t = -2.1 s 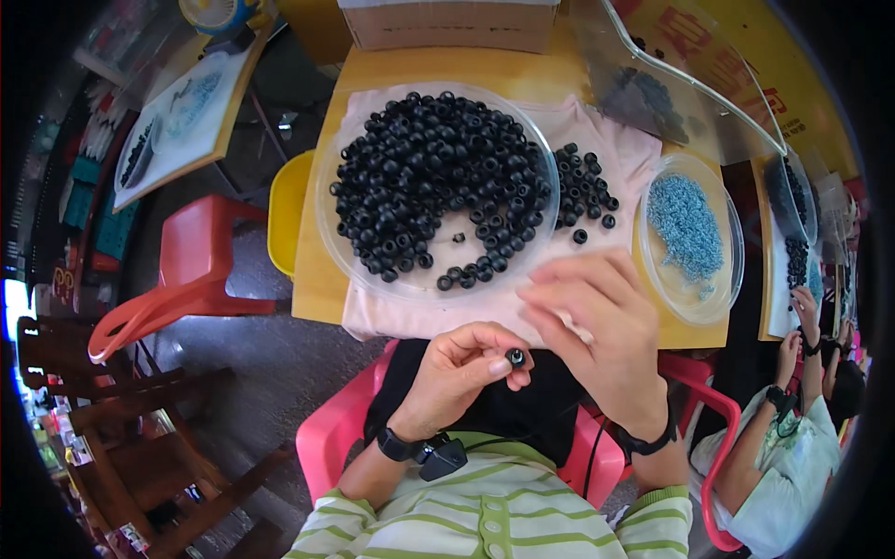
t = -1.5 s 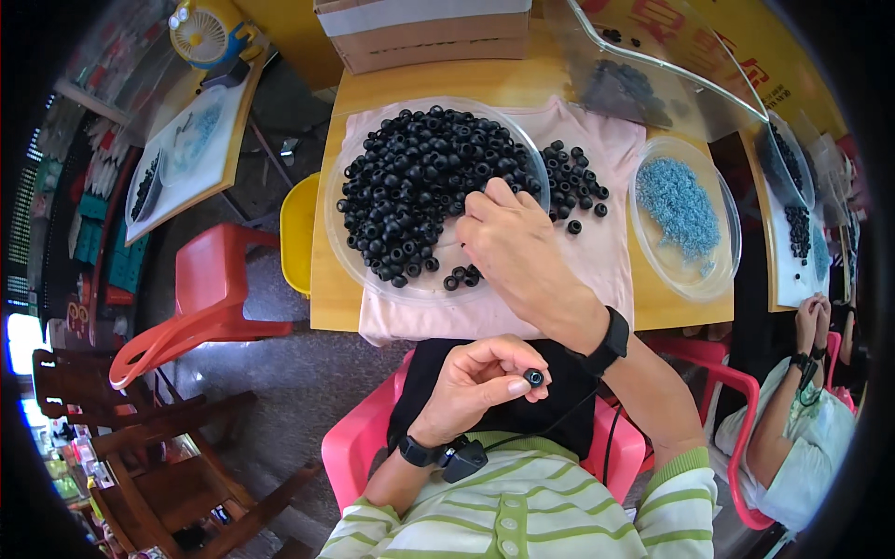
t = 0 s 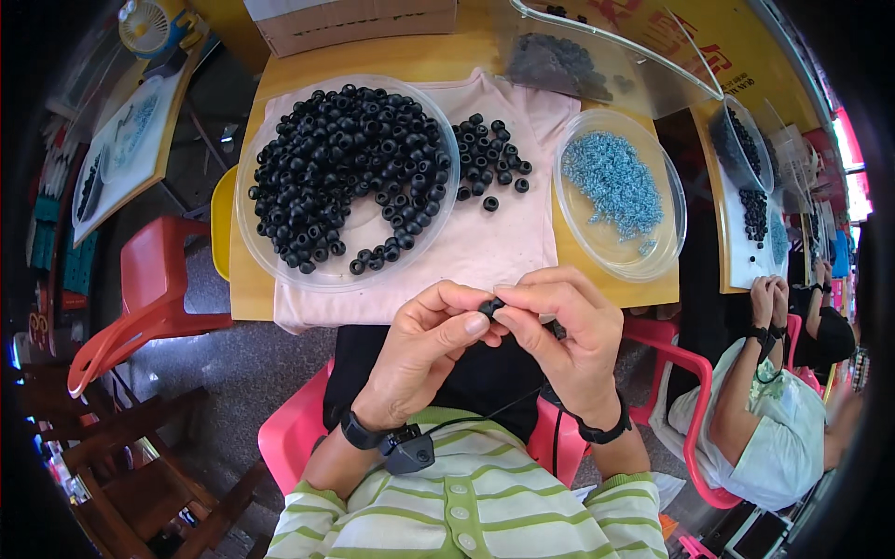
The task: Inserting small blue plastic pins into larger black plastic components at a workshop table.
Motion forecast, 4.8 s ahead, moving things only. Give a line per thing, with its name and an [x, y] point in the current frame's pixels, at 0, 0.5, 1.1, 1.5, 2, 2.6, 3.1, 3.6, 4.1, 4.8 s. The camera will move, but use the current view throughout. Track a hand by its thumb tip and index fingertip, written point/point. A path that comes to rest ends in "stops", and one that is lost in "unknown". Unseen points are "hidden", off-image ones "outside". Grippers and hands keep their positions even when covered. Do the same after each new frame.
left hand: [472, 319]/[481, 303] [478, 320]/[485, 311] [366, 263]/[368, 245] [389, 256]/[403, 228] [385, 241]/[390, 222] [465, 293]/[477, 276] [486, 287]/[497, 269] [483, 290]/[491, 274] [493, 296]/[494, 284] [457, 274]/[458, 253]
right hand: [503, 319]/[505, 294] [502, 322]/[505, 303] [642, 19]/[645, 33] [618, 13]/[627, 33] [596, 231]/[594, 223] [513, 275]/[510, 258] [511, 279]/[510, 270] unknown

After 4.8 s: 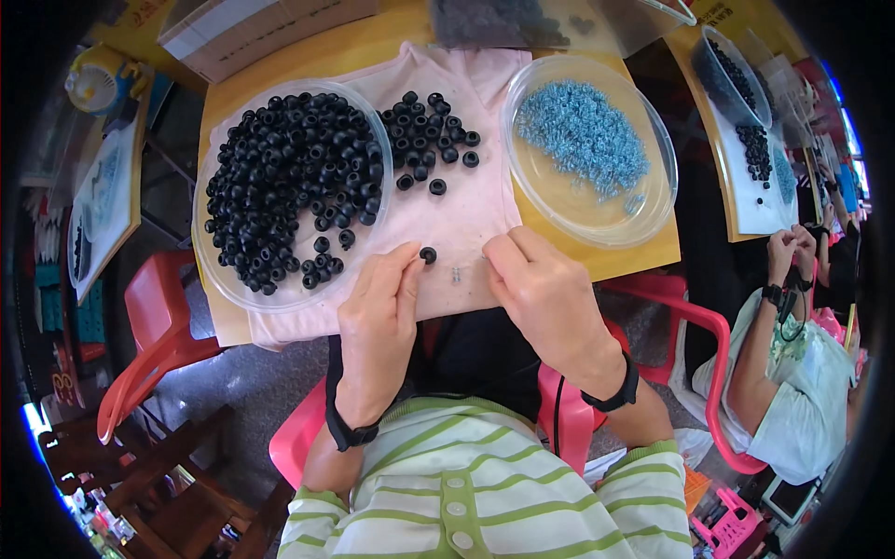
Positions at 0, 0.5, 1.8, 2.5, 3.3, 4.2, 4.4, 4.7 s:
black round plastic bead: [428, 256] [437, 267] [397, 328] [366, 374] [354, 377] [346, 366] [356, 355] [401, 334]
black round plastic bead: hidden hidden hidden hidden [333, 238] [330, 241] [334, 240] [435, 245]
left hand: [417, 268]/[414, 247] [431, 276]/[431, 260] [390, 335]/[391, 308] [367, 381]/[360, 352] [360, 389]/[352, 357] [352, 375]/[344, 349] [361, 364]/[354, 341] [400, 344]/[405, 317]
right hand: [502, 272]/[503, 264] [503, 270]/[501, 259] [430, 342]/[403, 317] [350, 260]/[346, 253] [357, 231]/[352, 227] [350, 241]/[342, 230] [356, 247]/[346, 228] [457, 259]/[447, 237]

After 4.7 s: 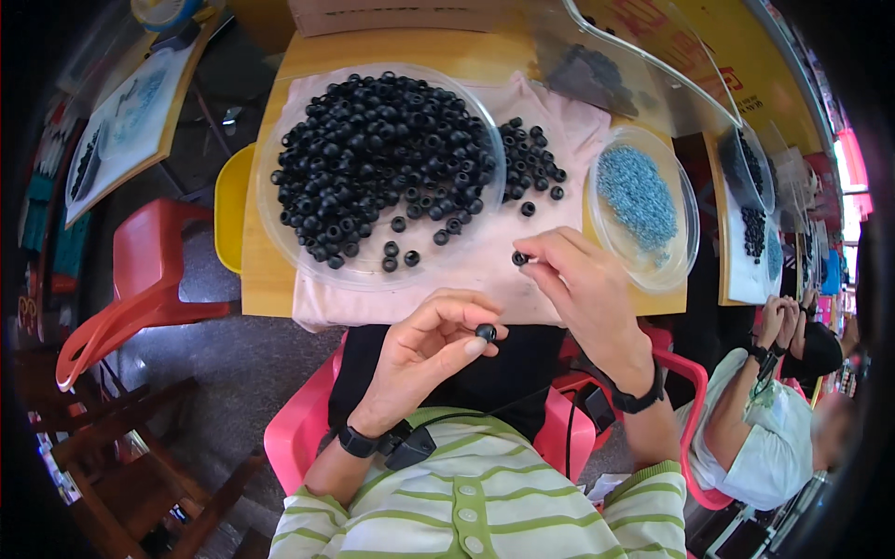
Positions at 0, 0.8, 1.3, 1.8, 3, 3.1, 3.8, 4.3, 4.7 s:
black round plastic bead: [485, 333] [505, 271] [506, 271] [505, 268] [502, 273] [502, 274] [504, 271] stops
left hand: [478, 342]/[487, 318] [507, 278]/[509, 259] [506, 278]/[508, 259] [504, 279]/[508, 258] [501, 281]/[505, 262] [501, 281]/[505, 263] [502, 280]/[508, 261] stops

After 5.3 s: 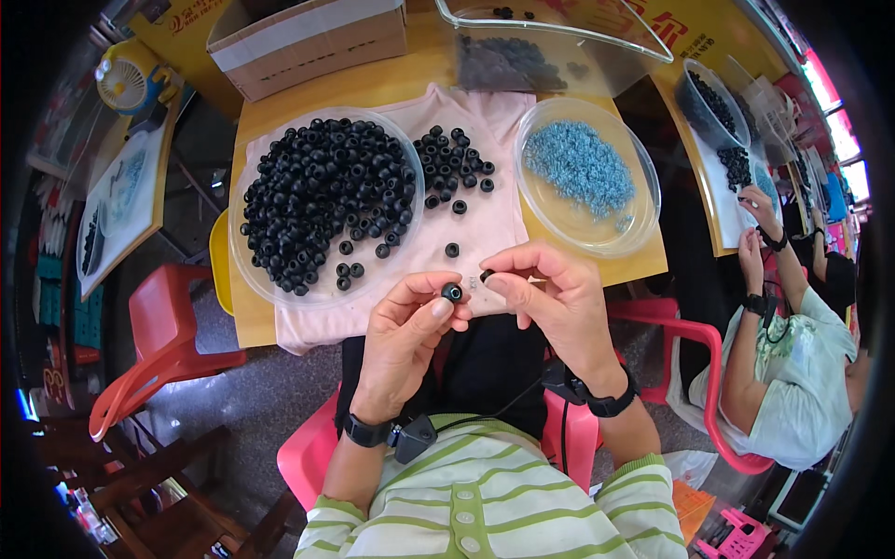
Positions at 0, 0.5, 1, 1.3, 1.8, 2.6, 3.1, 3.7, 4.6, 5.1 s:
black round plastic bead: [452, 292] [462, 306] [461, 307] [457, 313] [458, 324] hidden hidden hidden hidden hidden
small black plastic plunger: [487, 275] [469, 297] [466, 297] [461, 302] hidden hidden hidden hidden hidden hidden
left hand: [440, 303]/[449, 279] [456, 317]/[457, 299] [454, 319]/[455, 302] [448, 325]/[450, 314] [443, 336]/[450, 324] [327, 255]/[319, 230] [341, 265]/[324, 233] [354, 266]/[344, 241] [424, 271]/[433, 250] [457, 268]/[459, 243]
right hand: [494, 283]/[489, 271] [477, 302]/[474, 290] [476, 304]/[472, 291] [471, 324]/[466, 292] [470, 332]/[460, 306] [559, 7]/[574, 16] [521, 40]/[547, 26] [475, 260]/[478, 239] [476, 286]/[483, 274] [484, 298]/[489, 287]

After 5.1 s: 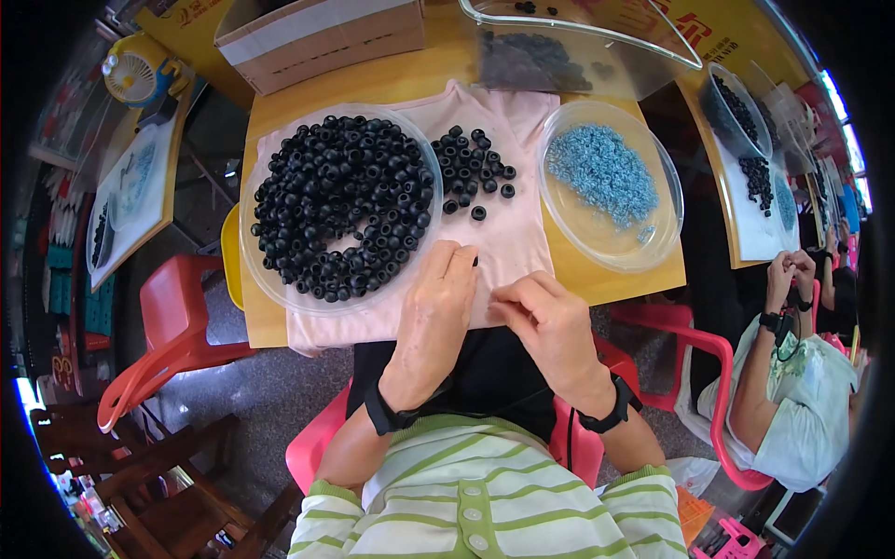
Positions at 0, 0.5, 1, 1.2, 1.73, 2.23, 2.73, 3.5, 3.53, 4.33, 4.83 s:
black round plastic bead: [474, 261] [449, 326] [403, 336] [386, 339] [392, 346] [409, 333] [423, 341] [448, 334] [449, 334] [468, 341] [547, 61]
small black plastic plunger: hidden hidden [342, 239] [342, 239] [410, 249] [470, 258] [472, 260] [453, 330] [453, 331] hidden hidden
left hand: [472, 275]/[475, 250] [437, 334]/[443, 306] [396, 355]/[422, 332] [365, 339]/[390, 327] [372, 346]/[388, 325] [396, 339]/[410, 307] [410, 349]/[426, 319] [437, 345]/[442, 324] [438, 345]/[443, 325] [454, 345]/[460, 336] [351, 269]/[350, 250]
right hand: [499, 308]/[504, 296] [474, 341]/[471, 317] [428, 368]/[408, 341] [400, 354]/[380, 316] [369, 236]/[375, 228] [493, 265]/[489, 259] [484, 263]/[483, 254] [470, 333]/[463, 314] [470, 334]/[461, 314] [479, 349]/[469, 327] [546, 82]/[557, 60]

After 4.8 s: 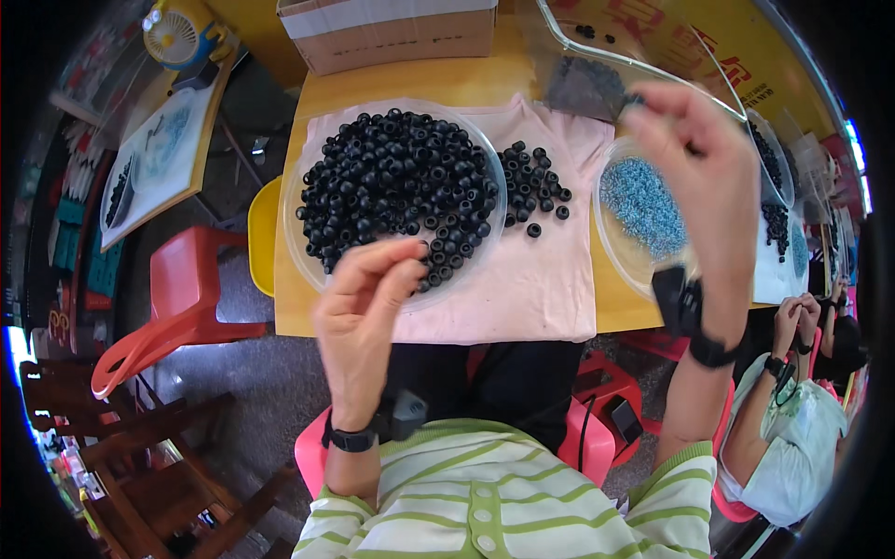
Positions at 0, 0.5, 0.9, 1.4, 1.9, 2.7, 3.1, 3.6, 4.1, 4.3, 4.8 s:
black round plastic bead: hidden hidden hidden [504, 320] [518, 340] [501, 355] [454, 343] [451, 358] [461, 362] [466, 358] [479, 360]
small black plastic plunger: hidden hidden hidden hidden hidden hidden hidden hidden [473, 276] [526, 296] hidden
left hand: [414, 269]/[414, 248] [418, 272]/[414, 247] [419, 268]/[413, 251] [499, 333]/[497, 306] [512, 351]/[516, 326] [495, 368]/[506, 332] [443, 349]/[455, 323] [443, 366]/[452, 341] [453, 373]/[460, 351] [458, 367]/[465, 347] [469, 367]/[477, 346]
right hand: [633, 122]/[642, 101] [645, 59]/[666, 41] [674, 230]/[677, 222] [646, 255]/[649, 254] [639, 265]/[646, 260] [515, 363]/[510, 346] [472, 338]/[457, 309] [427, 256]/[424, 245] [481, 290]/[484, 268] [532, 304]/[535, 292] [549, 314]/[538, 298]

